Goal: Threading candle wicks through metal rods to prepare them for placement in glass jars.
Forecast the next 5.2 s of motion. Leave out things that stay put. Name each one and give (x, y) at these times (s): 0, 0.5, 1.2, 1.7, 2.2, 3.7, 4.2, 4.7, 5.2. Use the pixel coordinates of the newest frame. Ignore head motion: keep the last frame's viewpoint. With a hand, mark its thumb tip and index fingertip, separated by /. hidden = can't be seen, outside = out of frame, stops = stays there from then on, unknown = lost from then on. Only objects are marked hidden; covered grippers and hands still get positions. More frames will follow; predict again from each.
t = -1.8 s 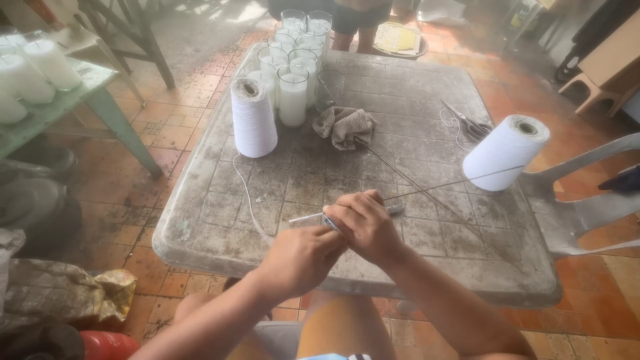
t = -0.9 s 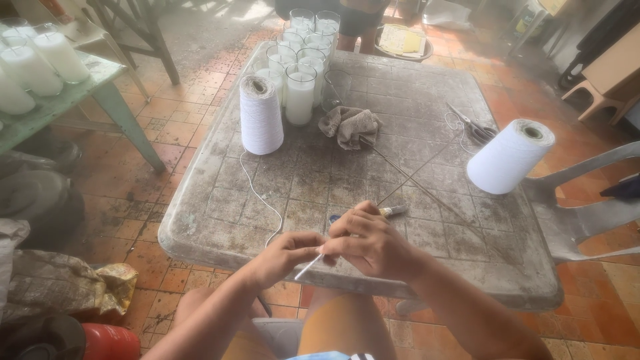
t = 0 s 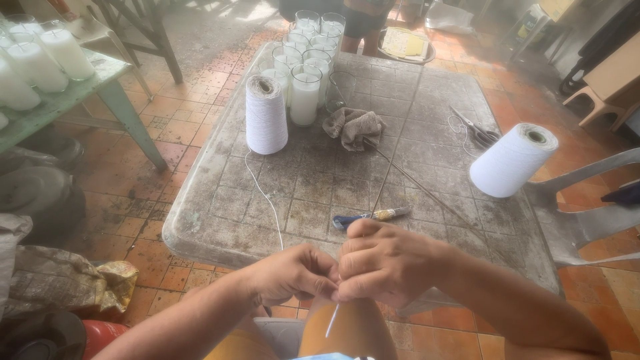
thin rod with white-wrapped tip: (366, 230) (284, 207) (205, 260) (206, 276) (232, 280) (263, 288) (254, 289) (259, 290) (269, 285)
white wick string: (276, 218) (266, 196) (270, 199) stops
left hand: (340, 298)/(336, 295) (303, 214)/(305, 217) (304, 230)/(304, 225) (308, 241)/(306, 232) (312, 249)/(309, 241) (320, 255)/(314, 243) stops
right hand: (351, 288)/(339, 298) (330, 226)/(330, 212) (337, 219)/(335, 218) (346, 227)/(339, 230) (350, 234)/(341, 233) (353, 229)/(345, 229) stops

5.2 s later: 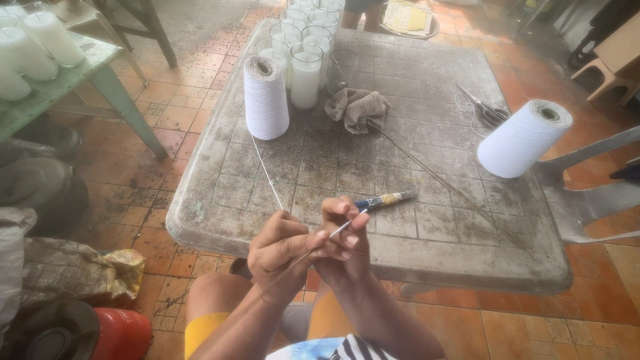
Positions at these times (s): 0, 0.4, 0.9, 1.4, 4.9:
thin rod with white-wrapped tip: (275, 280) (261, 290) (259, 289) (260, 290) hidden
white wick string: (275, 193) (274, 192) (274, 192) (277, 192) (263, 228)
left hand: (329, 246)/(324, 233) (328, 247)/(325, 234) (327, 245)/(324, 233) (331, 245)/(326, 234) (160, 121)/(175, 159)
right hand: (365, 218)/(355, 221) (360, 218)/(359, 205) (361, 217)/(358, 204) (365, 220)/(363, 209) (326, 150)/(288, 91)

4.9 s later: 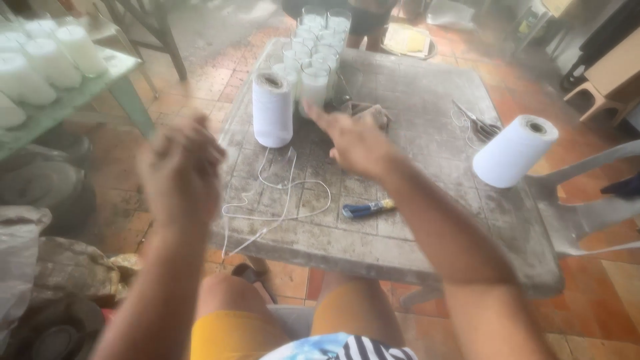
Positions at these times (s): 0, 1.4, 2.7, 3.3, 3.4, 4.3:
thin rod with white-wrapped tip: hidden (270, 257) (273, 263) (281, 262) (282, 261) (286, 260)
white wick string: (280, 217) (266, 176) stops
left hand: (194, 117)/(206, 150) (318, 219)/(319, 207) (320, 227)/(322, 213) stops
right hand: (336, 151)/(304, 97) (349, 189)/(345, 194) (358, 206)/(352, 196) (358, 200)/(351, 198) stops

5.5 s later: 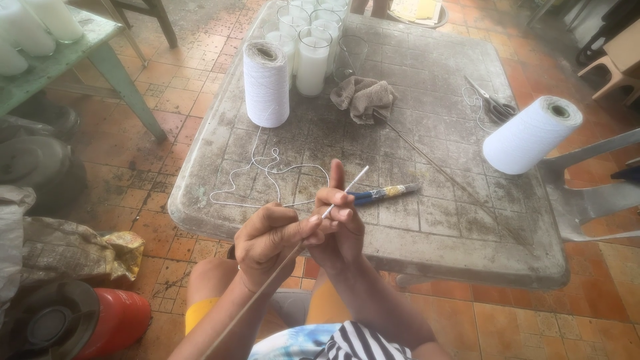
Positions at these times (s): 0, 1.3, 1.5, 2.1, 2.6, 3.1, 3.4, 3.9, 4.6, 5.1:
thin rod with white-wrapped tip: (282, 264) (271, 266) (271, 264) (269, 266) (274, 263) (275, 267) (279, 262) (281, 261) (277, 262) (274, 262)
right hand: (356, 199)/(344, 177) (360, 192)/(349, 192) (358, 194)/(345, 171) (365, 195)/(356, 193) (364, 198)/(355, 198) (361, 195)/(351, 197) (361, 201)/(353, 184) (357, 201)/(342, 170) (363, 197)/(351, 198) (362, 196)/(349, 196)

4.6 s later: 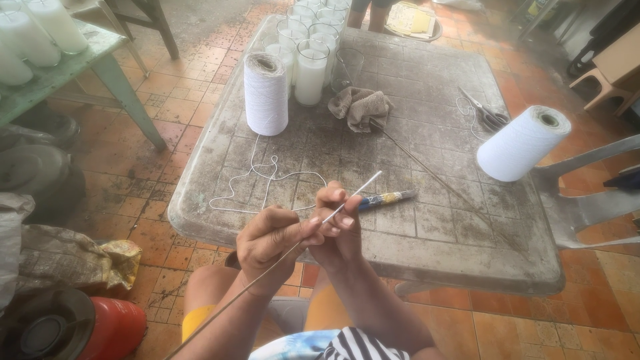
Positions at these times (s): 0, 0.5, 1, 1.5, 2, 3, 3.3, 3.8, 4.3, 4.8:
thin rod with white-wrapped tip: (275, 264) (272, 264) (282, 258) (287, 257) (287, 257) (287, 259) (279, 262) (278, 261) (282, 260) (289, 255)
white wick string: (260, 184) (262, 184) (262, 184) (263, 183) (262, 184) (266, 185) (266, 186) (267, 189) (269, 193) (273, 194)
right hand: (359, 201)/(348, 202) (358, 201)/(346, 201) (360, 203)/(347, 195) (357, 202)/(347, 191) (356, 206)/(346, 176) (357, 205)/(349, 190) (358, 199)/(348, 198) (362, 199)/(348, 198) (360, 199)/(348, 196) (364, 204)/(349, 192)

